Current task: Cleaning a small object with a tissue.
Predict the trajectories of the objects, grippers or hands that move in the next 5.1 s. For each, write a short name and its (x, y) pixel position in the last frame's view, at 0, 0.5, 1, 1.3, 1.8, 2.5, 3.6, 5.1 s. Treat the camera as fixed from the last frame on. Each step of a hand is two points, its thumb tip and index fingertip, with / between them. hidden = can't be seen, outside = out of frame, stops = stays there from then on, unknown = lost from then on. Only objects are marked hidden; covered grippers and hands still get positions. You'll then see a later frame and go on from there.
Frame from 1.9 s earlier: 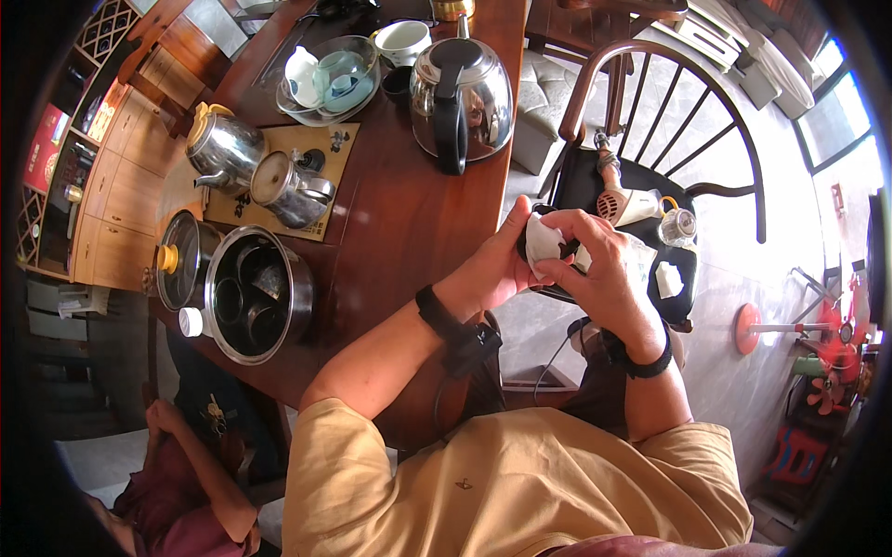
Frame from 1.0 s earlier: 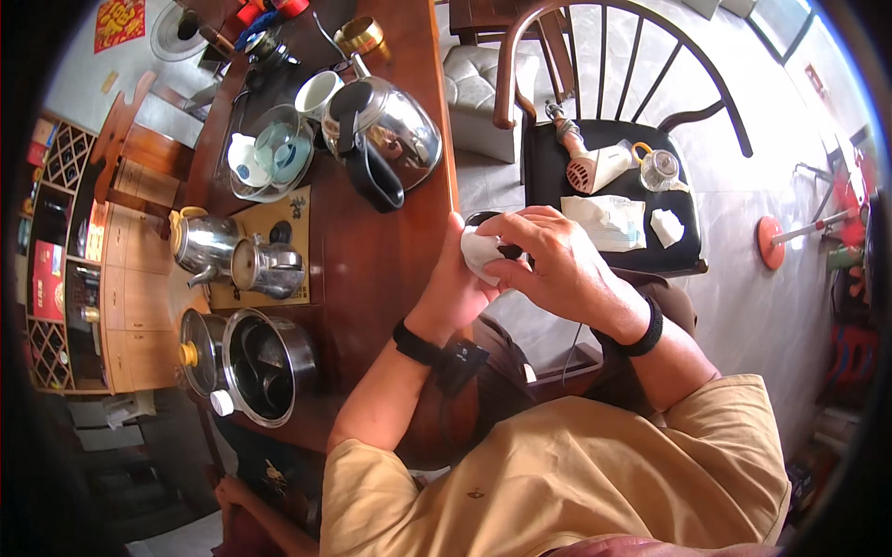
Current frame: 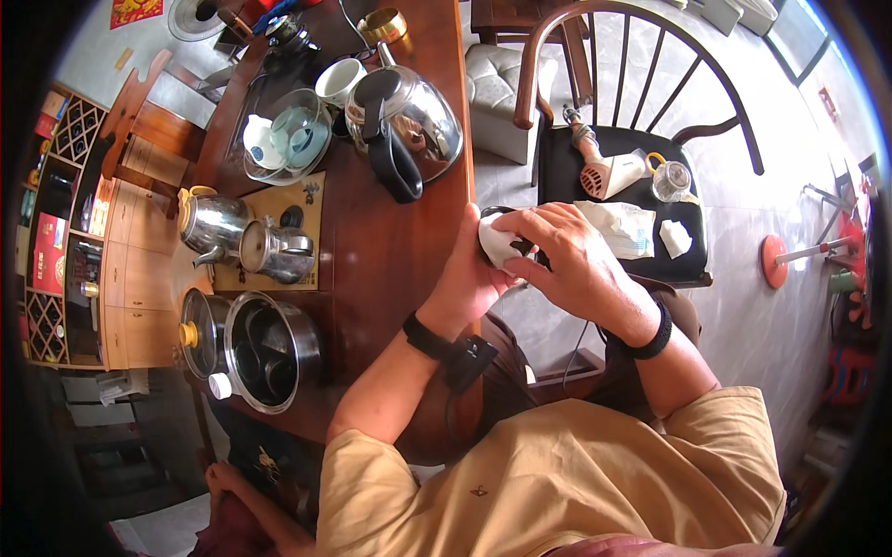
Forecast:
white tissue: (498, 244) (516, 225) (510, 234) (515, 237) (517, 245) (521, 241) (525, 232) (519, 252)
left hand: (460, 208)/(520, 217) (464, 208)/(525, 223) (459, 202)/(520, 209) (464, 207)/(523, 213) (466, 208)/(536, 224) (476, 209)/(536, 220) (481, 213)/(540, 224) (467, 209)/(537, 221)
right hand: (515, 254)/(514, 230) (528, 240)/(525, 223) (519, 259)/(520, 231) (519, 259)/(517, 220) (520, 259)/(517, 230) (526, 255)/(525, 224) (525, 256)/(524, 226) (512, 268)/(517, 237)

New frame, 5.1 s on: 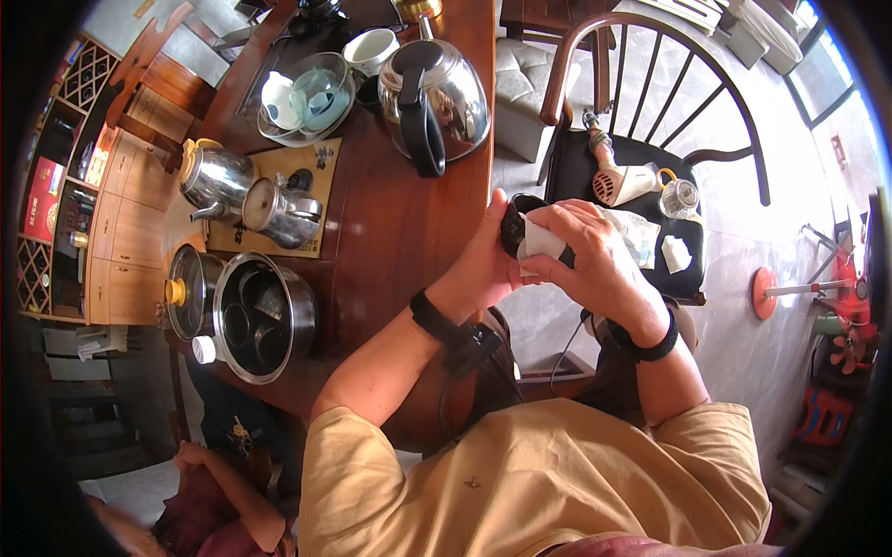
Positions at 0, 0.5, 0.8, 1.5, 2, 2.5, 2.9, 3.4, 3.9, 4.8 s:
small black teacup: (524, 226) (535, 225) (525, 225) (527, 219) (521, 222) (521, 222) (521, 227) (502, 219) (503, 223) (513, 225)
white tissue: (539, 242) (541, 235) (535, 240) (537, 239) (529, 246) (523, 251) (522, 251) (532, 215) (515, 252) (527, 247)
left hand: (489, 194)/(555, 216) (503, 197)/(563, 225) (489, 194)/(552, 217) (494, 193)/(555, 212) (483, 195)/(548, 218) (486, 196)/(545, 214) (490, 200)/(538, 213) (464, 186)/(520, 204) (472, 190)/(531, 209) (472, 195)/(543, 219)
right hand: (531, 257)/(540, 228) (539, 241)/(551, 234) (533, 258)/(543, 226) (537, 256)/(537, 226) (524, 264)/(529, 235) (528, 276)/(530, 252) (535, 277)/(537, 259) (548, 243)/(547, 212) (528, 272)/(522, 246) (520, 271)/(534, 243)

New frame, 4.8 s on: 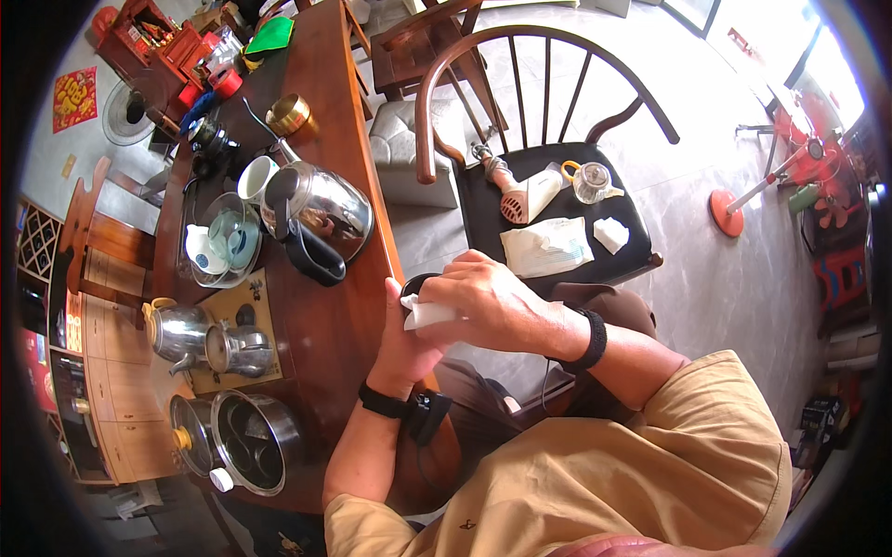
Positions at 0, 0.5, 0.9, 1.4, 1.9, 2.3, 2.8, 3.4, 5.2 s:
left hand: (376, 283)/(443, 278) (383, 278)/(438, 271) (382, 282)/(443, 276) (380, 279)/(438, 273) (380, 279)/(441, 271) (386, 282)/(441, 275) (388, 280)/(448, 275) (385, 281)/(442, 277) (394, 281)/(452, 275)
right hand: (431, 336)/(432, 308) (437, 323)/(433, 293) (441, 327)/(435, 301) (439, 322)/(430, 293) (432, 333)/(428, 286) (433, 305)/(438, 291) (436, 308)/(441, 288) (439, 314)/(436, 290) (438, 307)/(445, 288)

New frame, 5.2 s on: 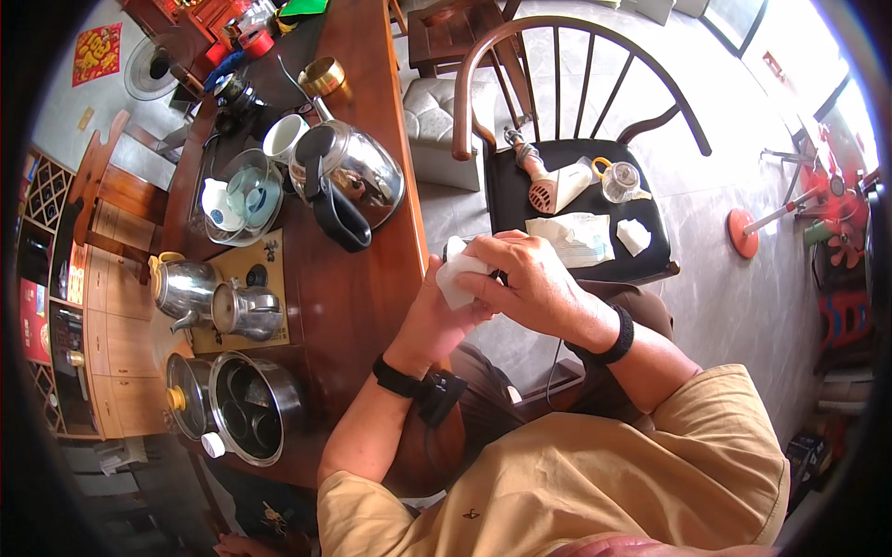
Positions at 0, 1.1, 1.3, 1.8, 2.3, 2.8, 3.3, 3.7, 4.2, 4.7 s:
small black teacup: (463, 267) (452, 264) (460, 266) (459, 268) (459, 263) (458, 265) (461, 266) (464, 264) (465, 280) (478, 287)
white tissue: (460, 274) (454, 281) (459, 272) (454, 276) (452, 277) (450, 276) (451, 273) (454, 271) (455, 242) (457, 248)
left hand: (422, 254)/(482, 255) (403, 252)/(468, 257) (419, 255)/(483, 261) (413, 251)/(478, 251) (404, 251)/(471, 253) (402, 251)/(471, 252) (409, 254)/(468, 257) (413, 251)/(477, 252) (407, 252)/(483, 263) (426, 256)/(489, 262)
right hand: (468, 285)/(476, 266) (462, 299)/(468, 278) (466, 289)/(476, 268) (465, 295)/(471, 271) (463, 298)/(465, 273) (463, 301)/(462, 277) (464, 298)/(465, 275) (466, 293)/(469, 272) (483, 262)/(478, 234) (486, 267)/(479, 251)

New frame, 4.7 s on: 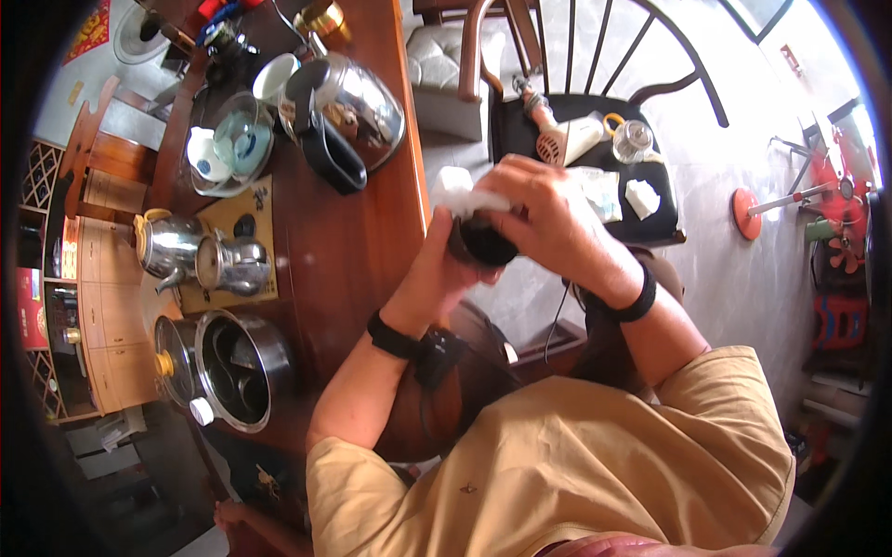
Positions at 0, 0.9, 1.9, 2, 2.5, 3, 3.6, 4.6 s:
small black teacup: (484, 237) (476, 222) (475, 224) (473, 222) (449, 201) (310, 232) (298, 192) (304, 211)
white tissue: (463, 192) (490, 192) (472, 203) (475, 205) (479, 180) (485, 158) (499, 135) (473, 154)
left hand: (427, 200)/(496, 210) (417, 192)/(489, 202) (436, 196)/(482, 192) (433, 195)/(473, 191) (414, 200)/(448, 171) (308, 238)/(297, 207) (319, 186)/(288, 180) (251, 337)/(228, 317)
right hand: (494, 214)/(487, 196) (505, 206)/(502, 190) (512, 215)/(488, 197) (507, 229)/(485, 207) (501, 210)/(490, 189) (508, 189)/(491, 174) (515, 166)/(495, 152) (492, 179)/(480, 162)

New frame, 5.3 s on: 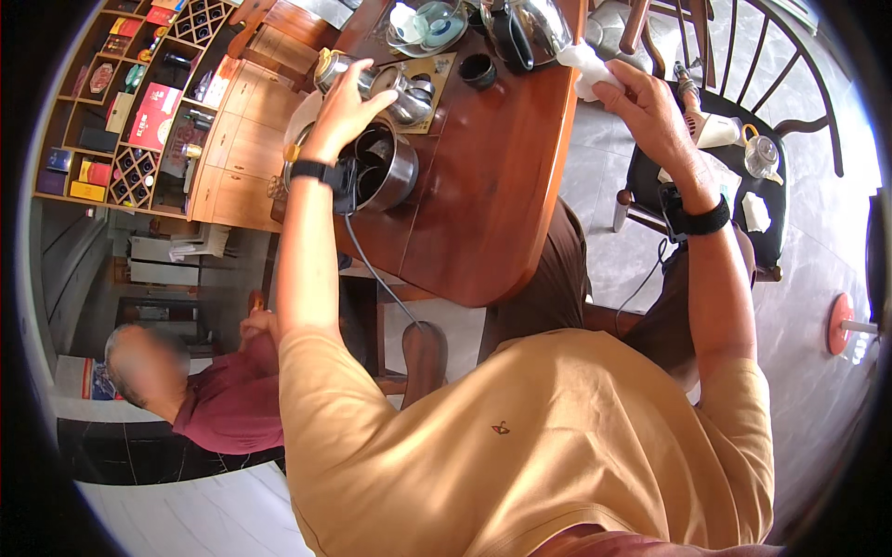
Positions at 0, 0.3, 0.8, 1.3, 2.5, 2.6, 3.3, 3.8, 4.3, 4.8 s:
white tissue: (588, 70) (590, 64) (584, 68) (587, 69) (579, 72) (581, 71) (660, 66) (631, 100) (632, 91) (619, 106)
small steel teapot: (404, 97) (404, 97) (404, 103) (484, 114) (500, 102) stops
round steel teapot lid: (385, 85) (385, 85) (384, 85) (464, 89) (461, 58) (447, 50) (635, 107) (638, 127) (643, 130) (644, 146)
left hand: (392, 95)/(370, 66) (416, 85)/(387, 52) (413, 89)/(403, 71) (480, 110)/(482, 72) (470, 56)/(472, 47) (450, 45)/(457, 36) (624, 96)/(645, 97) (621, 104)/(639, 102) (638, 126)/(647, 115) (630, 128)/(645, 123)
right hand: (597, 87)/(599, 78) (599, 86)/(601, 71) (598, 91)/(598, 81) (599, 90)/(599, 76) (594, 91)/(593, 79) (596, 92)/(595, 80) (674, 49)/(672, 43) (647, 99)/(646, 89) (649, 91)/(649, 81) (642, 106)/(638, 97)

